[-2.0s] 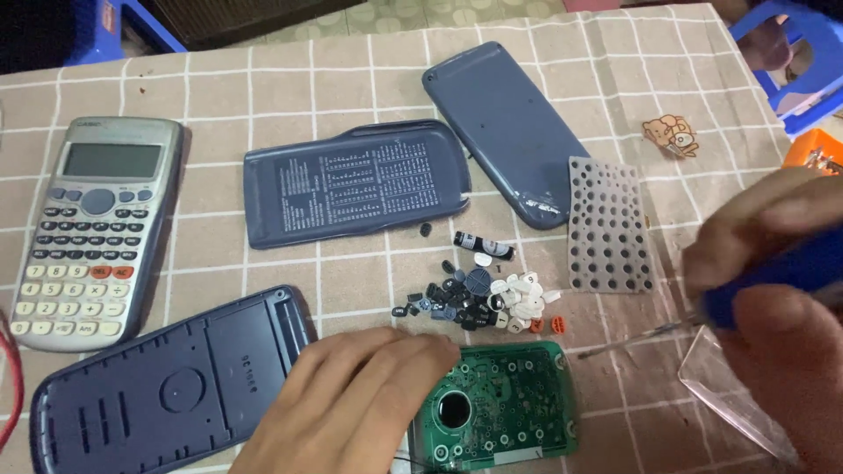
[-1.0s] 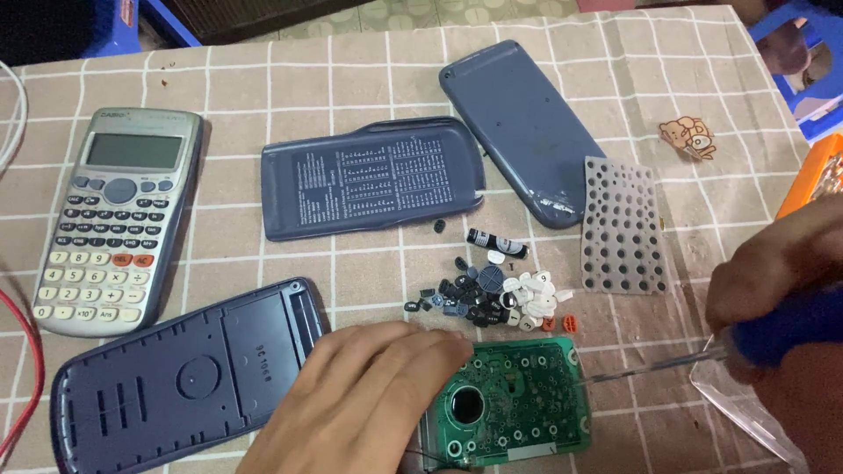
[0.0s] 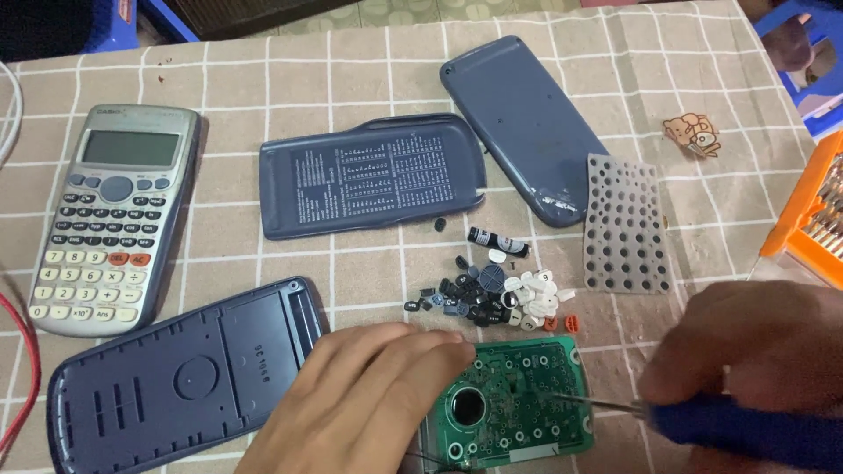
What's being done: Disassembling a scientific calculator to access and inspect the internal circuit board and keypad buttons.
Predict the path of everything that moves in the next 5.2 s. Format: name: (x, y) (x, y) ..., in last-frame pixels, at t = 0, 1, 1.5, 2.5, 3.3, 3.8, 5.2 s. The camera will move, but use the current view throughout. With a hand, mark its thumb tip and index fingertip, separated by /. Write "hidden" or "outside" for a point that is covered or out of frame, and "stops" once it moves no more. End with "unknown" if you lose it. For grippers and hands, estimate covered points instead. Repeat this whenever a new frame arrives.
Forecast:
blue-handled screwdriver: (685, 421) (769, 362) (732, 385) (686, 452) (777, 278) (695, 280) hidden
green circuit board with display: (501, 402) (507, 407) (505, 408) (499, 416) (510, 409) (437, 284) (267, 245)
gray calculator front casing: (503, 463) (509, 469) (506, 471) outside outside (466, 438) (464, 422)
left hand: outside/(481, 343) outside/(481, 347) outside/(486, 349) outside/(486, 346) outside/(466, 322) (388, 447)/(275, 237) (191, 258)/(290, 215)
right hand: outside/(702, 388) (779, 404)/(749, 310) (728, 429)/(710, 331) outside/(632, 407) (795, 265)/(766, 261) (642, 314)/(645, 258) outside

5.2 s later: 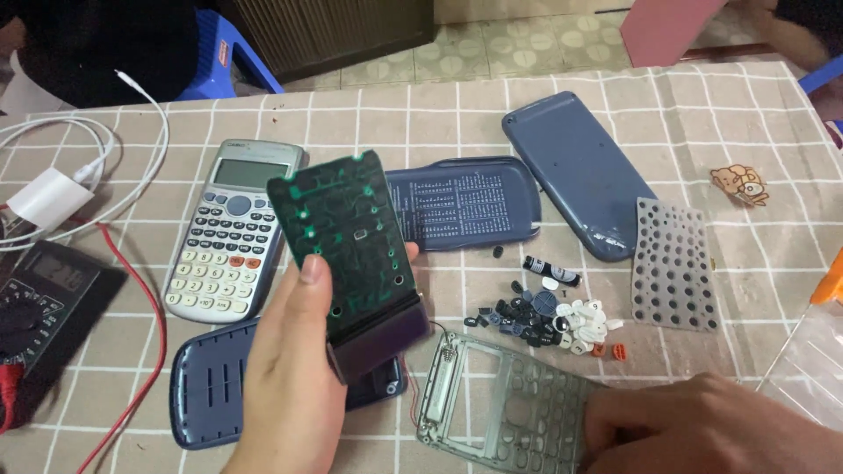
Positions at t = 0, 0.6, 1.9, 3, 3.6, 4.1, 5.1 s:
blue-handled screwdriver: hidden outside (762, 271) (736, 256) (746, 273) stops
green circuit board with display: (353, 257) (355, 283) (356, 279) (363, 286) stops
gray calculator front casing: (520, 411) (530, 417) (564, 440) (574, 446) (559, 444) (569, 417) (562, 408)
left hand: (313, 260)/(377, 233) (357, 279)/(304, 205) (448, 383)/(476, 370) outside/(508, 414) (506, 471)/(507, 412) (510, 432)/(504, 366) (518, 449)/(525, 414)
right hand: outside outside (722, 273)/(754, 211) (708, 272)/(708, 230) (555, 351)/(546, 323) (619, 344)/(620, 349) (551, 355)/(548, 338)

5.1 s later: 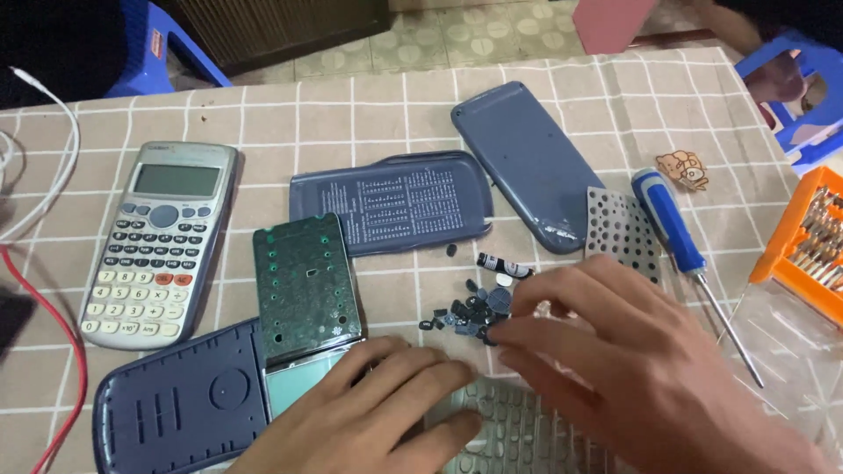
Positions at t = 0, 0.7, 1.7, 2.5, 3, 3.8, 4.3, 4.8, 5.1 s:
gray calculator front casing: (501, 428) (485, 427) (478, 431) (489, 429) (490, 427) (491, 421) stops
left hand: (472, 459)/(478, 422) (466, 452)/(453, 411) (475, 469)/(470, 396) (471, 453)/(460, 408) (472, 455)/(470, 419) (461, 447)/(474, 416) (468, 427)/(465, 381) (466, 424)/(466, 375) (477, 457)/(481, 398)
right hand: (502, 358)/(499, 341) (473, 351)/(457, 328) (497, 394)/(472, 358) (496, 408)/(471, 303) (501, 415)/(461, 324) (493, 410)/(451, 351) (491, 409)/(450, 351) (492, 407)/(448, 357) (502, 407)/(455, 342)

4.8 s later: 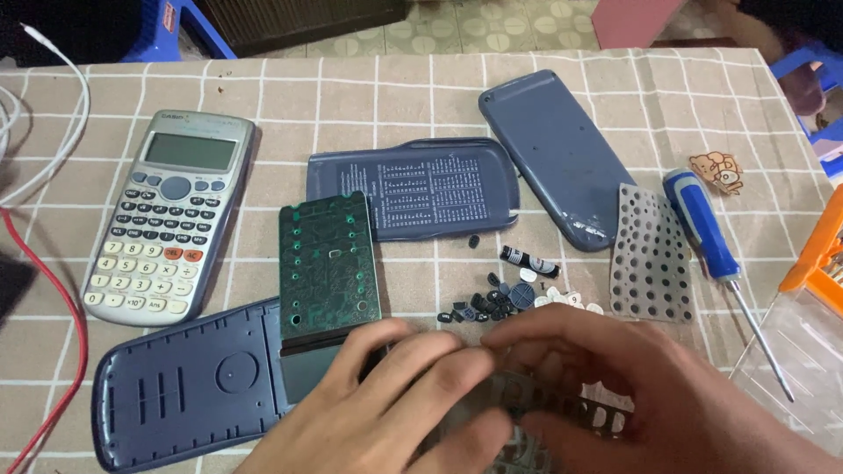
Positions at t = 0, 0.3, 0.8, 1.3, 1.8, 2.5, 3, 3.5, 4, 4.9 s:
gray calculator front casing: (516, 419) (519, 416) (544, 427) (513, 437) (513, 438) (516, 427) (517, 430) (515, 426) (523, 428) (530, 441)
small blue key button: hidden hidden hidden (498, 434) (497, 428) (502, 412) (500, 413) (501, 413) (507, 420) hidden
small blue key button: hidden hidden hidden hidden hidden (524, 372) (507, 388) (500, 390) (500, 393) (500, 398)
left hand: (497, 422)/(494, 370) (510, 458)/(516, 395) (518, 450)/(500, 415) (469, 430)/(452, 441) (488, 444)/(442, 436) (499, 454)/(451, 426) (472, 422)/(449, 425) (474, 432)/(456, 425) (480, 441)/(469, 426) (497, 461)/(479, 424)
right hand: (517, 405)/(470, 350) (527, 406)/(479, 335) (589, 318)/(583, 256) (485, 347)/(459, 320) (476, 327)/(462, 328) (526, 385)/(502, 370) (508, 397)/(493, 378) (513, 383)/(482, 350) (512, 390)/(471, 355) (534, 306)/(498, 291)

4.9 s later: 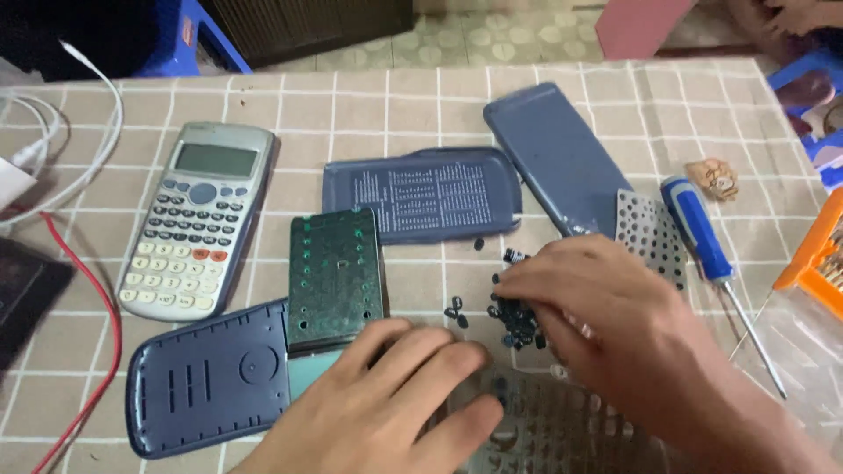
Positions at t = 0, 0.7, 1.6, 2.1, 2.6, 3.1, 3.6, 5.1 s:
gray calculator front casing: (527, 424) (525, 419) (533, 424) (512, 387) (513, 402) stops
small blue key button: (499, 384) (501, 376) (500, 374) (490, 355) (487, 351) hidden hidden (493, 353)
small blue key button: (508, 341) (508, 341) (538, 330) hidden hidden hidden hidden hidden
left hand: (497, 442)/(480, 409) (498, 439)/(487, 395) (511, 470)/(488, 388) (505, 464)/(460, 377) (491, 461)/(458, 385) (497, 462)/(459, 385) (508, 465)/(465, 383) (506, 441)/(474, 371)
right hand: (531, 301)/(497, 287) (527, 318)/(491, 294) (558, 343)/(529, 317) unknown

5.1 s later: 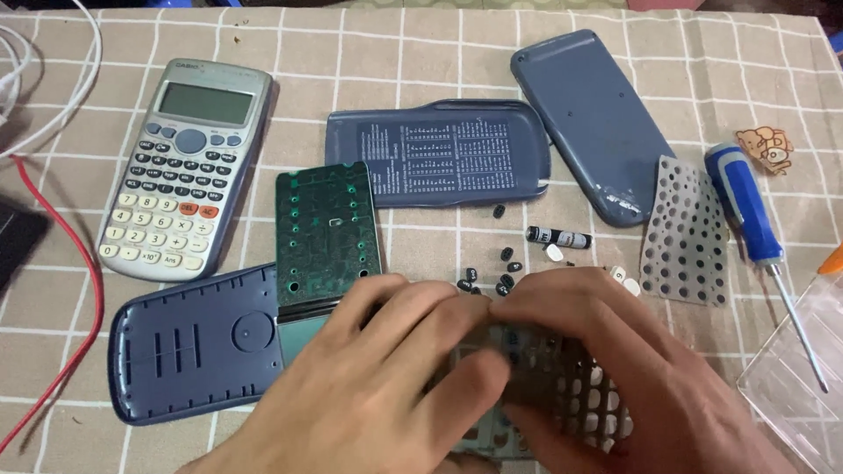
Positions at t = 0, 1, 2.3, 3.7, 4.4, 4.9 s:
gray calculator front casing: (529, 388) (561, 430) (544, 406) (528, 363) (528, 354) (531, 355)
small blue key button: hidden hidden (512, 373) (507, 339) stops
small blue key button: (512, 338) (527, 389) (511, 352) (504, 319) stops
left hand: (525, 438)/(489, 357) (513, 414)/(507, 405) (499, 390)/(482, 372) (501, 402)/(480, 346) (510, 408)/(486, 338) (509, 418)/(483, 351)
right hand: (499, 405)/(489, 292) (564, 308)/(549, 288) (552, 387)/(533, 357) (617, 377)/(504, 406) (501, 465)/(462, 416) (497, 468)/(450, 414)

